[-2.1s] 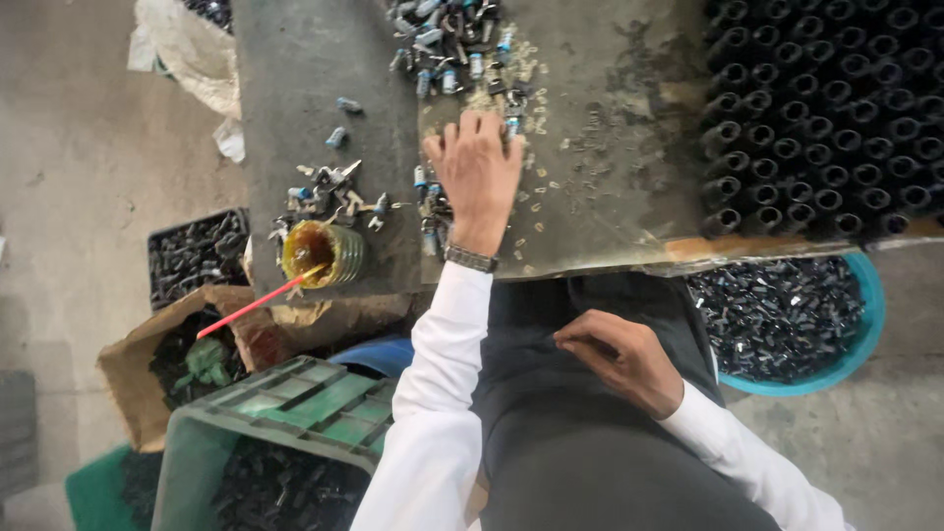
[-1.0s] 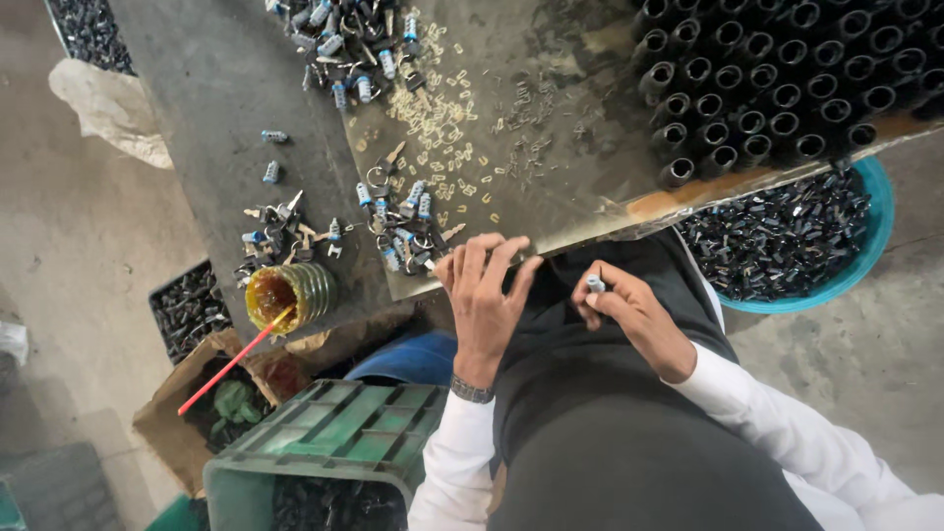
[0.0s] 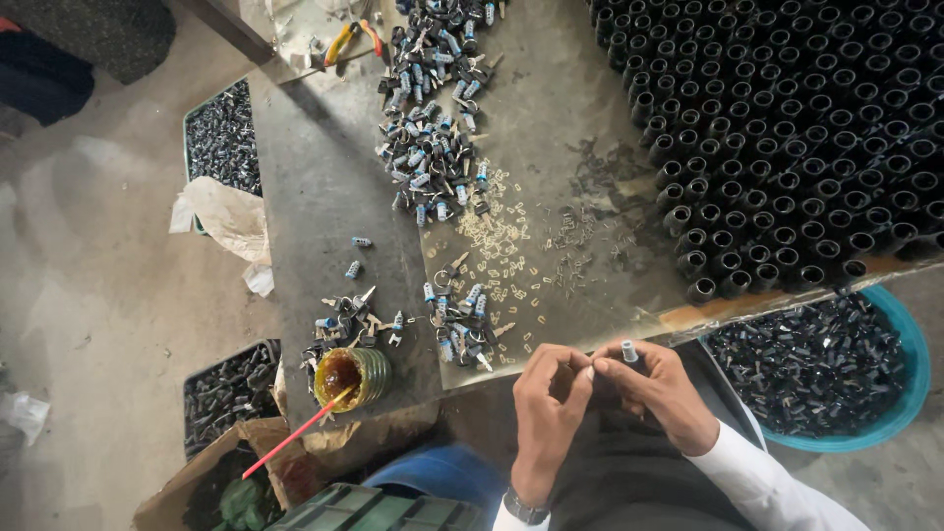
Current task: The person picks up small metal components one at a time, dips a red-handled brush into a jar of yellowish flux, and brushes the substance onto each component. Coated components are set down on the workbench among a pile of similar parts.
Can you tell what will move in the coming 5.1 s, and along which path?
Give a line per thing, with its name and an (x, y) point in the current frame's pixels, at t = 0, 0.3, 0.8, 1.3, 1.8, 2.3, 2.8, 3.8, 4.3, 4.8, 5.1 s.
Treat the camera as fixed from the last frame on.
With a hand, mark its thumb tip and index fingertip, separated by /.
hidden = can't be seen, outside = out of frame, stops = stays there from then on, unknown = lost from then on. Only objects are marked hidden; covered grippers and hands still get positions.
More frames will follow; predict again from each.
silver and blue lock cylinder: (628, 351) (623, 348) (610, 348) (623, 329) (618, 333) (606, 337) (628, 317) (616, 353) (607, 362) (604, 361) (598, 355)
left hand: (587, 369)/(582, 363) (581, 362)/(578, 356) (574, 350)/(577, 344) (582, 343)/(579, 338) (575, 347)/(576, 341) (559, 340)/(565, 343) (539, 345)/(538, 345) (593, 368)/(586, 355) (592, 375)/(584, 364) (594, 372)/(584, 364) (584, 365)/(577, 363)
right hand: (603, 364)/(596, 364) (596, 359)/(594, 356) (591, 355)/(592, 337) (599, 338)/(595, 339) (594, 345)/(590, 344) (599, 345)/(603, 332) (609, 321)/(618, 315) (622, 370)/(623, 351) (615, 370)/(629, 364) (617, 378)/(624, 373) (617, 373)/(612, 364)

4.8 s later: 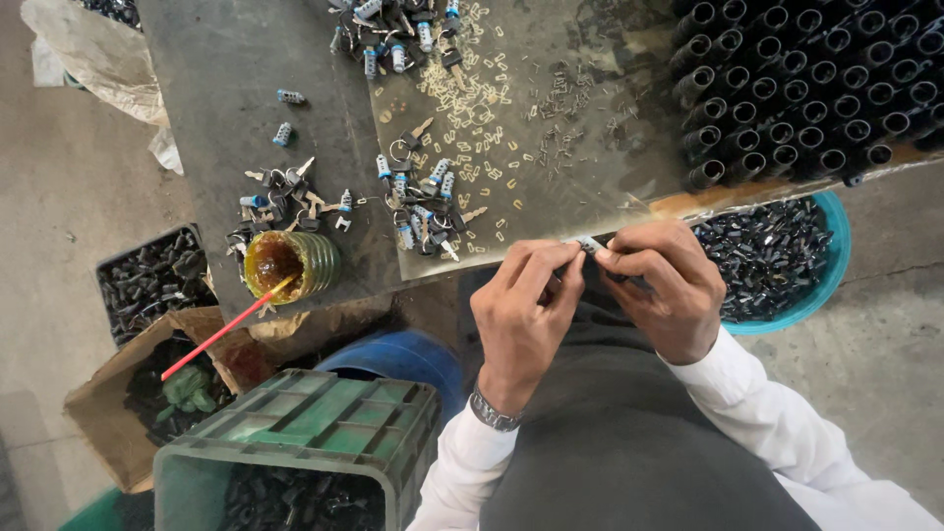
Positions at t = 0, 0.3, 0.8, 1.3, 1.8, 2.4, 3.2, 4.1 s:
red-handled brush: (227, 327) (227, 327) (227, 327) (227, 327) (227, 327) (230, 328) (278, 316) (436, 320)
silver and blue lock cylinder: (592, 246) (586, 240) (582, 267) (551, 299) (530, 292) (528, 298) (522, 292) (561, 276)
left hand: (581, 258)/(571, 249) (570, 250)/(563, 248) (570, 275)/(559, 263) (540, 298)/(544, 296) (224, 343)/(189, 342) (197, 338)/(214, 328) (216, 344)/(251, 331) (385, 335)/(393, 321)
right hand: (600, 266)/(613, 261) (602, 261)/(600, 250) (611, 296)/(594, 275) (566, 294)/(558, 291) (550, 294)/(538, 275) (547, 303)/(536, 281) (542, 302)/(537, 273) (572, 293)/(591, 275)

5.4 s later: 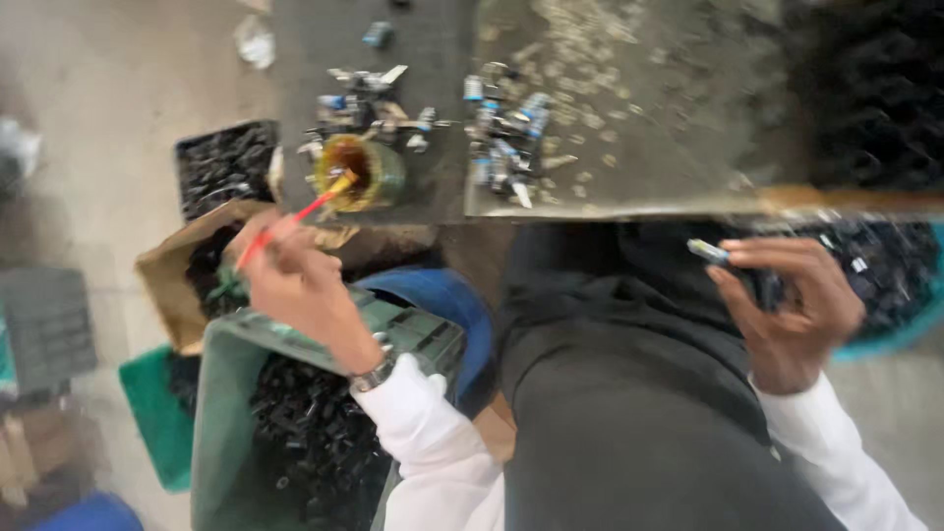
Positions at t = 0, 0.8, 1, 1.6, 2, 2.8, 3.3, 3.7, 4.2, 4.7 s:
silver and blue lock cylinder: hidden (535, 136) (577, 161) (729, 288) (741, 245) (717, 231) (723, 219) (719, 218) (721, 225) (698, 227)
left hand: (251, 254)/(246, 254) (556, 124)/(541, 112) (584, 171)/(573, 157) (682, 215)/(680, 187) (658, 214)/(654, 206) (641, 220)/(643, 208) (637, 215)/(641, 203) (636, 215)/(641, 203) (641, 218)/(643, 206) (610, 210)/(615, 201)
right hand: (715, 267)/(741, 261) (782, 290)/(805, 273) (707, 310)/(733, 291) (732, 275)/(685, 272) (752, 246)/(720, 236) (730, 238)/(708, 225) (730, 230)/(711, 218) (722, 233)/(715, 219) (732, 229)/(704, 231) (712, 230)/(697, 223)

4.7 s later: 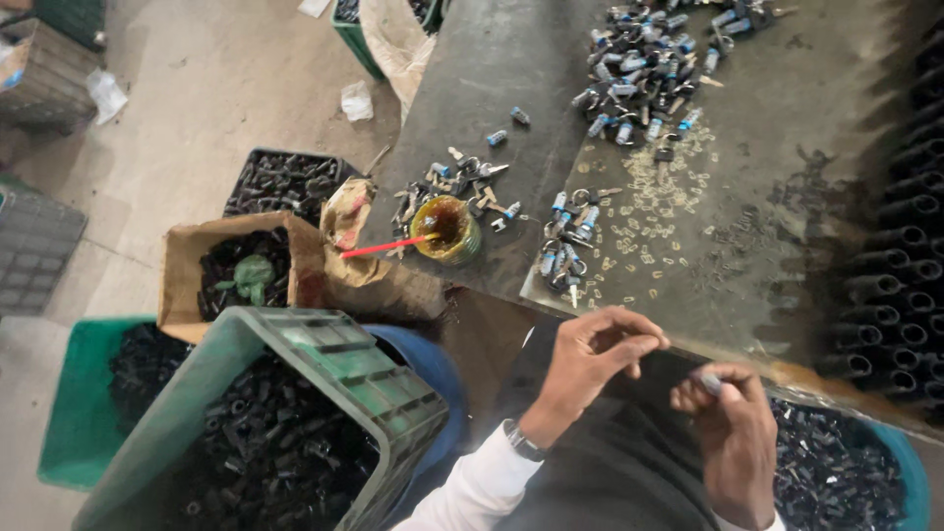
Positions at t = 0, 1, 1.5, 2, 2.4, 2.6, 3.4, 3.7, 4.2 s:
silver and blue lock cylinder: (710, 382) (706, 385) (712, 400) (707, 400) (704, 390) (686, 377) (659, 391) (662, 384) (650, 384)
left hand: (647, 340)/(652, 334) (697, 388)/(703, 374) (700, 397)/(707, 387) (696, 397)/(702, 390) (687, 395)/(682, 385) (670, 388)/(668, 375) (644, 379)/(642, 372) (470, 309)/(463, 301) (384, 240)/(371, 229)
right hand: (721, 389)/(709, 379) (705, 406)/(708, 392) (699, 418)/(731, 416) (699, 414)/(728, 424) (711, 401)/(718, 407) (694, 397)/(704, 394) (663, 398)/(676, 390) (672, 394)/(683, 373) (663, 399)/(673, 371)

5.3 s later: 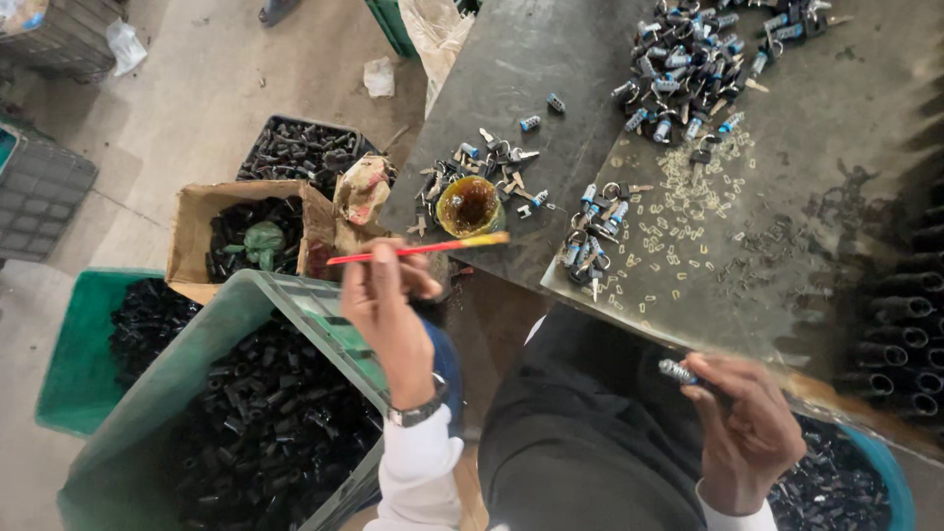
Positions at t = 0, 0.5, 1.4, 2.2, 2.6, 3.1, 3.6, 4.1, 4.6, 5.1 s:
red-handled brush: (420, 249) (542, 282) (604, 307) (618, 311) (630, 319) (637, 339) (627, 337) (620, 328) (399, 250) (417, 235)
silver and blue lock cylinder: (677, 372) (687, 360) (728, 371) (736, 368) (743, 373) (737, 385) (731, 389) (722, 388) (761, 450) (816, 527)
left hand: (379, 252)/(398, 248) (504, 273)/(513, 270) (564, 288)/(575, 292) (576, 292)/(585, 294) (588, 301)/(593, 298) (608, 324)/(604, 322) (602, 325)/(596, 317) (596, 314)/(592, 311) (375, 244)/(372, 242) (567, 307)/(549, 301)
right hand: (683, 383)/(697, 360) (694, 381)/(722, 361) (731, 397)/(762, 386) (737, 396)/(771, 387) (743, 397)/(781, 393) (737, 408)/(774, 404) (729, 411)/(765, 408) (723, 410)/(758, 407) (766, 464)/(784, 464) (802, 514)/(816, 512)

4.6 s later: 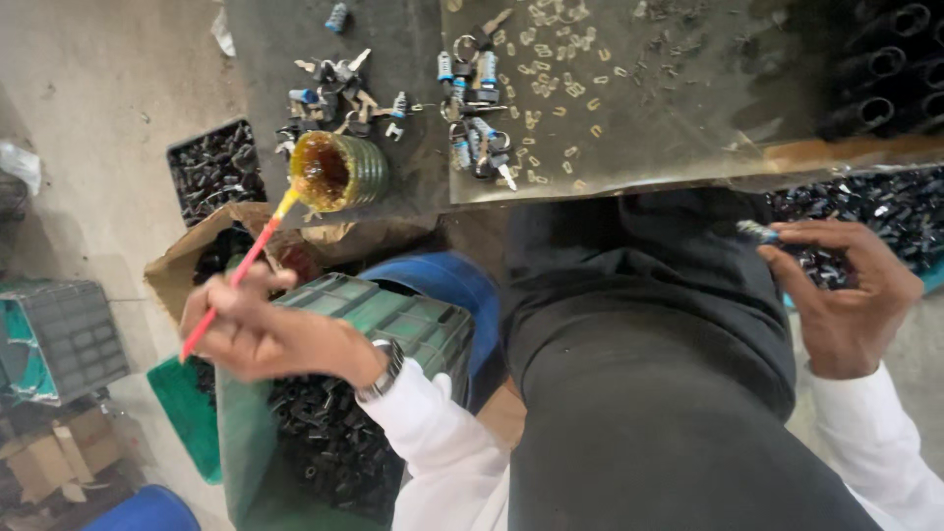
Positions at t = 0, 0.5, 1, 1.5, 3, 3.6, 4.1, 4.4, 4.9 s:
red-handled brush: (245, 265) (268, 230) stops
silver and blue lock cylinder: (758, 232) (861, 260) hidden hidden hidden hidden hidden hidden hidden
silver and blue lock cylinder: hidden hidden (505, 163) hidden (742, 198) (705, 192) (719, 188) (683, 198) (689, 214)
left hand: (209, 281)/(222, 271) (478, 201)/(457, 205) (512, 171)/(499, 186) (615, 252)/(597, 261) (618, 184)/(618, 172) (609, 177)/(603, 165) (642, 187)/(628, 170) (635, 218)/(618, 197) (666, 228)/(649, 209)
right hand: (767, 244)/(788, 235) (842, 254)/(857, 245) (936, 249)/outside (826, 284)/(749, 261) (768, 197)/(730, 203) (724, 195)/(690, 190) (737, 188)/(715, 186) (698, 220)/(694, 202) (695, 233)/(711, 208)

